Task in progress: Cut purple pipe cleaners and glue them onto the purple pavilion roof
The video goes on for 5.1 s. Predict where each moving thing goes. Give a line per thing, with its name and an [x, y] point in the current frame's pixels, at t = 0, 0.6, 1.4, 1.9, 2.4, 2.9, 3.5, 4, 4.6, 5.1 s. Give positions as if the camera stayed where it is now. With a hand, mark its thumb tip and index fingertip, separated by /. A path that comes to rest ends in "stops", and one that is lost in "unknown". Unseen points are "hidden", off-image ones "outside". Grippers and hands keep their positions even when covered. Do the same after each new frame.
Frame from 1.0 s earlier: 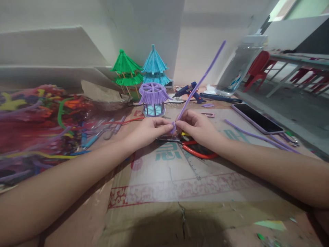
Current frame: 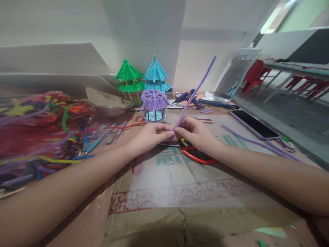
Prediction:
long purple pipe cleaner: [195, 93] [184, 91] [187, 91] [189, 104] [191, 98] [194, 95] [187, 93] [176, 90] [176, 88] [173, 95]
left hand: [175, 134]/[175, 136] [176, 136]/[176, 138] [176, 137]/[176, 140] [175, 141]/[179, 134] [176, 135]/[177, 141] [176, 137]/[177, 137] [178, 137]/[176, 140] [175, 133]/[171, 135] [175, 131]/[170, 135] [181, 133]/[174, 137]
right hand: [174, 129]/[177, 132] [174, 130]/[175, 131] [172, 134]/[175, 135] [175, 128]/[178, 128] [172, 133]/[177, 131] [173, 132]/[176, 131] [176, 130]/[176, 132] [174, 133]/[177, 130] [176, 136]/[177, 135] [173, 141]/[178, 135]

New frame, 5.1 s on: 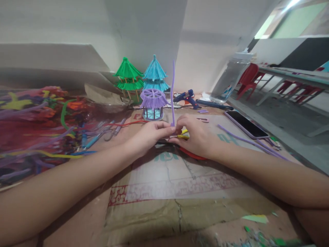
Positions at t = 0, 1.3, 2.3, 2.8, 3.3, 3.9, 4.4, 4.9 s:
long purple pipe cleaner: [172, 95] [185, 83] [184, 92] [184, 96] [183, 102] [184, 102] [188, 97] [189, 93]
left hand: [179, 131]/[172, 135] [166, 126]/[170, 122] [166, 124]/[168, 127] [169, 129]/[168, 137] [171, 132]/[170, 134] [172, 134]/[170, 136] stops
right hand: [171, 138]/[176, 132] [170, 118]/[172, 121] [168, 123]/[171, 125] [167, 127]/[172, 128] [167, 126]/[171, 128] [167, 126]/[171, 130] [168, 124]/[172, 126] [167, 126]/[170, 128]

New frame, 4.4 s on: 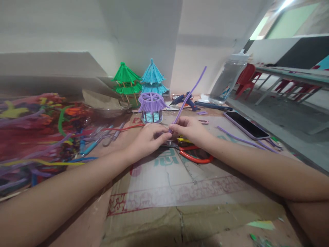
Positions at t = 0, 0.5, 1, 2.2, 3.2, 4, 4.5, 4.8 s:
long purple pipe cleaner: [186, 99] [187, 96] [190, 91] [181, 92] [170, 69] [188, 82] [194, 82] [196, 78]
red and yellow handled scissors: [181, 148] [181, 148] [181, 148] [181, 148] [193, 134] [196, 131] [197, 134] [197, 135]
short purple pipe cleaner piece: hidden hidden [169, 127] [167, 128] hidden [165, 121] [167, 125] [167, 125]
left hand: [171, 134]/[170, 138] [171, 135]/[170, 140] [170, 132]/[170, 137] [171, 131]/[166, 137] [164, 116]/[158, 124] [169, 128]/[163, 133] [170, 132]/[167, 137] [170, 132]/[167, 136]
right hand: [167, 128]/[171, 130] [166, 129]/[169, 132] [166, 130]/[169, 129] [171, 134]/[171, 130] [190, 137]/[184, 132] [193, 146]/[189, 135] [193, 150]/[192, 140] [195, 149]/[194, 142]

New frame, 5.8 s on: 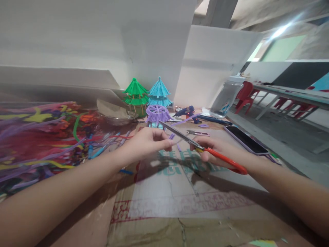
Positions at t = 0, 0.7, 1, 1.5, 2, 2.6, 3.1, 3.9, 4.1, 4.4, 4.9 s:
long purple pipe cleaner: [181, 123] [181, 123] [181, 123] [172, 129] [175, 134] [187, 118] [190, 120] [183, 118] [180, 120] [180, 120] [179, 123]
red and yellow handled scissors: [198, 146] [190, 159] [185, 162] stops
short purple pipe cleaner piece: [171, 137] hidden hidden hidden hidden hidden hidden [171, 147] stops
left hand: [175, 143]/[169, 148] [162, 137]/[161, 143] [162, 141]/[164, 138] [163, 137]/[163, 139] [167, 136]/[164, 141] [172, 146]/[174, 149] [174, 151]/[174, 154] [171, 145]/[172, 148] [172, 145]/[170, 147] [172, 145]/[170, 147] [172, 145]/[171, 151]
right hand: [194, 158]/[192, 152] [194, 160]/[181, 152] [191, 164]/[181, 157] [179, 133]/[173, 127] [178, 135]/[177, 133] [177, 137]/[184, 135] [176, 136]/[178, 137] [171, 146]/[174, 147] stops

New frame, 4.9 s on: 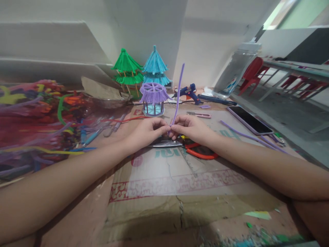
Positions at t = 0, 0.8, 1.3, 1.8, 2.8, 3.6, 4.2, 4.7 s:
long purple pipe cleaner: [178, 98] [179, 101] [184, 97] [183, 99] [176, 95] [189, 93] [184, 92] [189, 95]
short purple pipe cleaner piece: [170, 130] [171, 128] [199, 194] [199, 185] [171, 123] stops
left hand: [171, 127]/[169, 133] [172, 133]/[171, 136] [175, 134]/[178, 135] [194, 176]/[192, 177] [173, 129]/[171, 131] stops
right hand: [167, 129]/[173, 130] [169, 126]/[175, 128] [173, 119]/[178, 122] [172, 120]/[177, 123] [169, 127]/[173, 124] [170, 126]/[172, 126] [171, 124]/[169, 124] [170, 124]/[173, 125]

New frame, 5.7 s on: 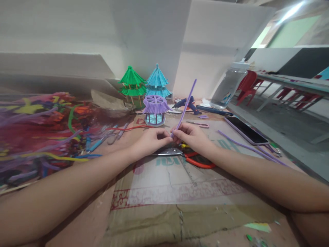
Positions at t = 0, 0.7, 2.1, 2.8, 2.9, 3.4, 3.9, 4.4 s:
long purple pipe cleaner: [186, 107] [184, 109] [185, 116] [190, 113] stops

